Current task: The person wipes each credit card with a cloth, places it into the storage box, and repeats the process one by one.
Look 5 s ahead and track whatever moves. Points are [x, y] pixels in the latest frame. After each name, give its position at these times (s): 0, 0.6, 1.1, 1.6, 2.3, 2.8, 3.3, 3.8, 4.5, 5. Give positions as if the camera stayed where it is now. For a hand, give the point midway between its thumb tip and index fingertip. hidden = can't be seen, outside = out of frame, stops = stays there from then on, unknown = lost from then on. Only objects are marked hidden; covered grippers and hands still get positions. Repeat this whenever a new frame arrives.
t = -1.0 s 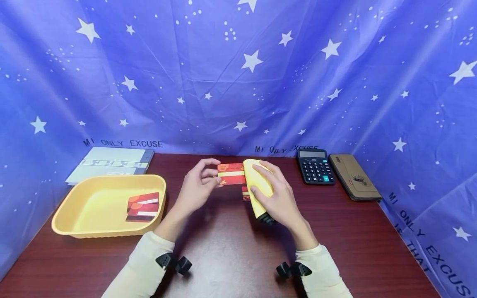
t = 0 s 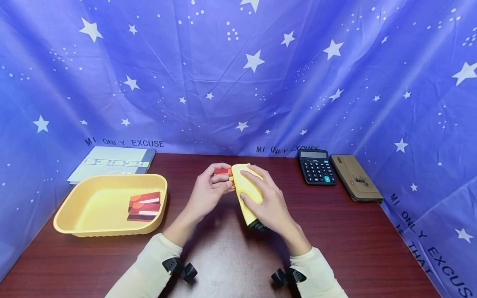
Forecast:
folded yellow cloth: [248, 195] [251, 193] [265, 186] [269, 185] [270, 185] [270, 185] [270, 186] [269, 186] [268, 186] [262, 188]
red credit card: [231, 179] [233, 178] [239, 175] [238, 173] [233, 170] [231, 165] [228, 164] [229, 166] [233, 171] [236, 174]
left hand: [235, 177] [233, 176] [228, 173] [226, 175] [221, 169] [220, 166] [217, 165] [219, 167] [222, 168] [226, 171]
right hand: [244, 185] [248, 182] [263, 175] [267, 173] [268, 173] [268, 173] [268, 173] [267, 173] [266, 173] [260, 177]

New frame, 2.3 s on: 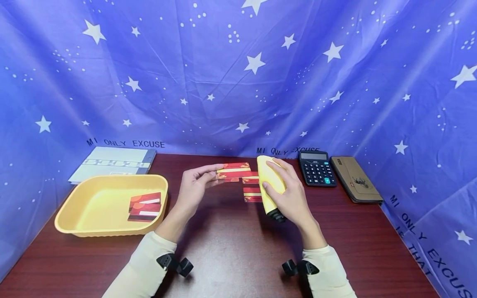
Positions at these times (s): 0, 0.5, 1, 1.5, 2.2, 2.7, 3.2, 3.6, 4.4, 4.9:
folded yellow cloth: [270, 186] [270, 186] [270, 187] [269, 187] [268, 187] [262, 189] [258, 191] [254, 193] [248, 196] [259, 190]
left hand: [222, 170] [221, 166] [217, 166] [220, 168] [223, 169] [227, 172] [229, 172] [232, 173] stops
right hand: [269, 174] [268, 174] [268, 174] [268, 174] [266, 174] [260, 178] [256, 180] [250, 182] [244, 186] [257, 179]

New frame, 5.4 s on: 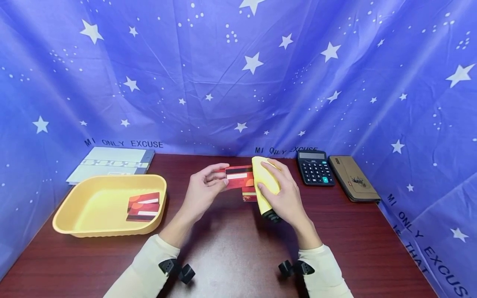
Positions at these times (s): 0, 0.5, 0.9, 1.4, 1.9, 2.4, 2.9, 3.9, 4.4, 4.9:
folded yellow cloth: [265, 187] [268, 186] [270, 186] [271, 185] [271, 185] [271, 185] [273, 185] [287, 180] stops
red credit card: [240, 176] [221, 176] [178, 175] [141, 184] [143, 196] [144, 196] [145, 203] stops
red credit card: [250, 195] [250, 195] [250, 195] [250, 195] [250, 195] [250, 195] [250, 195] [250, 195] [250, 195] [260, 194]
left hand: [231, 175] [207, 173] [164, 172] [126, 182] [131, 189] [133, 189] [136, 185] [226, 185] [245, 190] [249, 194]
right hand: [263, 175] [266, 174] [268, 173] [270, 172] [269, 172] [270, 172] [271, 172] [288, 167] stops

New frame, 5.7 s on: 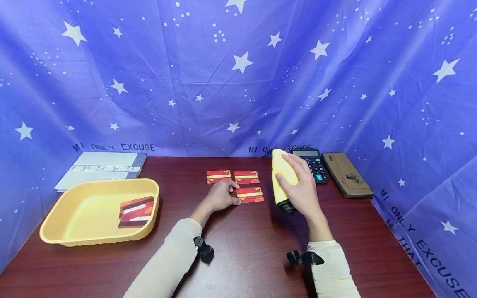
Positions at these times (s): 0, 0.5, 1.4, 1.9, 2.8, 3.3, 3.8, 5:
folded yellow cloth: [284, 180] [284, 180] [281, 180] [271, 182] [256, 188] [249, 191] [244, 194] [264, 186]
red credit card: [250, 195] [249, 194] [242, 185] [229, 172] [231, 172] [228, 174] [225, 175] [233, 171]
left hand: [244, 197] [243, 196] [232, 185] [219, 171] [224, 172] [230, 174] [232, 176] [222, 170]
right hand: [283, 166] [283, 166] [280, 167] [270, 169] [253, 176] [246, 180] [240, 184] [263, 173]

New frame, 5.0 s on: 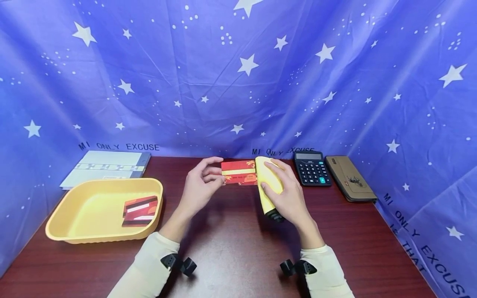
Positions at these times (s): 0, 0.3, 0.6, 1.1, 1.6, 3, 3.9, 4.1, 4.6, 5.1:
folded yellow cloth: [268, 187] [269, 187] [268, 187] [269, 186] [269, 186] [262, 190] [251, 195] [248, 197] [255, 193] [266, 189]
red credit card: [238, 171] [238, 171] [239, 172] [236, 168] [235, 173] [236, 175] [233, 177] [231, 177] [236, 178] [241, 177]
left hand: [227, 171] [228, 175] [228, 175] [225, 171] [225, 170] [226, 171] [235, 176] stops
right hand: [267, 174] [268, 174] [267, 174] [268, 173] [268, 174] [260, 178] [247, 184] [244, 186] [252, 181] [264, 176]

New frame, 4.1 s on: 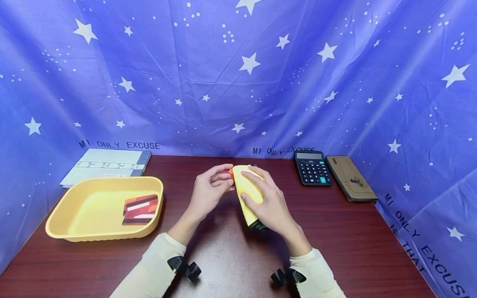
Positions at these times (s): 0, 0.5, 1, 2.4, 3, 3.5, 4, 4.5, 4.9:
folded yellow cloth: [249, 196] [256, 193] [267, 188] [270, 186] [272, 186] [272, 187] [272, 186] [275, 186] [279, 185]
red credit card: [232, 176] [237, 177] [242, 176] [169, 165] [130, 187] [133, 204] [134, 207] [141, 208] [141, 208]
left hand: [236, 175] [235, 175] [234, 174] [155, 162] [115, 184] [120, 199] [121, 202] [129, 193] [174, 177]
right hand: [245, 185] [253, 181] [265, 175] [268, 174] [270, 173] [270, 173] [271, 173] [273, 172] [276, 171]

